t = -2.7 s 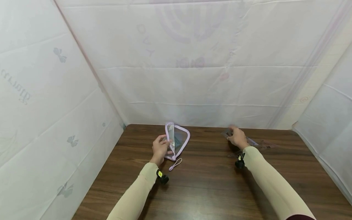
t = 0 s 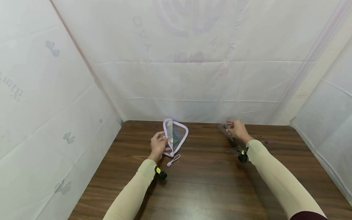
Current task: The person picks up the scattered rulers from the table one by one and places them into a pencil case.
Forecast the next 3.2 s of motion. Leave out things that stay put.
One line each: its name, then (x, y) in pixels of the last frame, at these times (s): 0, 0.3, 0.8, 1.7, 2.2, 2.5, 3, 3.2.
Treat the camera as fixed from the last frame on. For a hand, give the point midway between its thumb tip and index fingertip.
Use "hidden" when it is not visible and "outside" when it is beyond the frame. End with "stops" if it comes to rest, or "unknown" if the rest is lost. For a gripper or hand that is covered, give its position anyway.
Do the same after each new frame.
gray transparent triangle ruler: (224, 130) (223, 130) (219, 130) (206, 129) (200, 129) (197, 129) (192, 130) (190, 130)
right hand: (223, 126) (221, 126) (217, 126) (204, 126) (197, 126) (194, 126) (189, 127) (186, 126)

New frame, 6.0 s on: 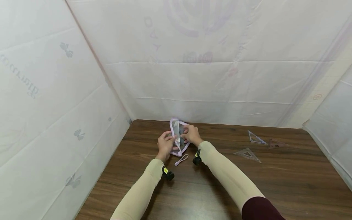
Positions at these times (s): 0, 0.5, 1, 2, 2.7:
right hand: (177, 132) (178, 131) (179, 131) (188, 127) (200, 129)

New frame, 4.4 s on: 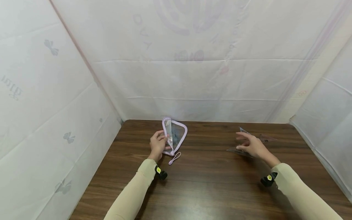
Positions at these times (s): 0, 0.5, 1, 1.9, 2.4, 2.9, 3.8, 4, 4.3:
right hand: (233, 141) (237, 143) (236, 146) (235, 147) (235, 148) (236, 148) (238, 146) stops

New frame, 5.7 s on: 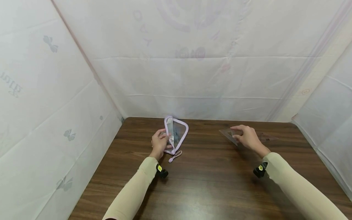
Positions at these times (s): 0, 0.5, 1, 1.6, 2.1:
clear pointed triangle ruler: (230, 135) (224, 132) (219, 129) (214, 128) (206, 126)
right hand: (228, 133) (223, 129) (218, 127) (212, 126) (205, 124)

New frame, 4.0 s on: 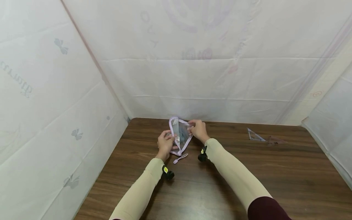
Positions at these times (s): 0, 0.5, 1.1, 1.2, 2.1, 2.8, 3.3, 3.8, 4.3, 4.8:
right hand: (184, 127) (180, 129) (178, 131) (178, 132) (179, 129) (180, 128) (182, 125) (187, 123) (192, 125) (198, 126)

